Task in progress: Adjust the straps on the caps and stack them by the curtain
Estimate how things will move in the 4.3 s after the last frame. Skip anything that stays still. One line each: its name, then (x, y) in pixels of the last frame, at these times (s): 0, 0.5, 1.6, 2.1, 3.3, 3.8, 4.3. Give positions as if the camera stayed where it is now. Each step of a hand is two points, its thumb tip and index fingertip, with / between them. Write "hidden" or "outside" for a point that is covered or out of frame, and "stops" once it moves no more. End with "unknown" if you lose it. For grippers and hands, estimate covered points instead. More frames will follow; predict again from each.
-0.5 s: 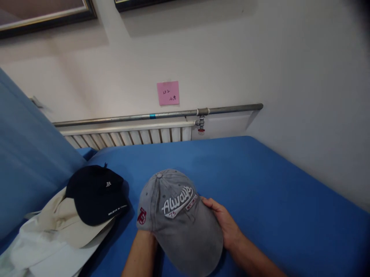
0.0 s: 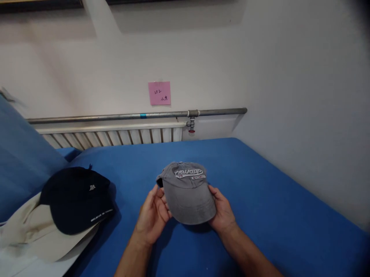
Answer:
gray baseball cap with white lettering: (187, 192) (170, 188) (98, 184) (99, 181) stops
left hand: (162, 186)/(171, 188) (163, 189)/(164, 182) (89, 194)/(82, 184) (102, 195)/(97, 190) (157, 173)/(158, 187) unknown
right hand: (202, 185)/(199, 188) (194, 188)/(191, 187) (182, 214)/(179, 215) (182, 215)/(179, 220) (204, 167)/(197, 177) (214, 168)/(203, 183) (210, 165)/(203, 183)

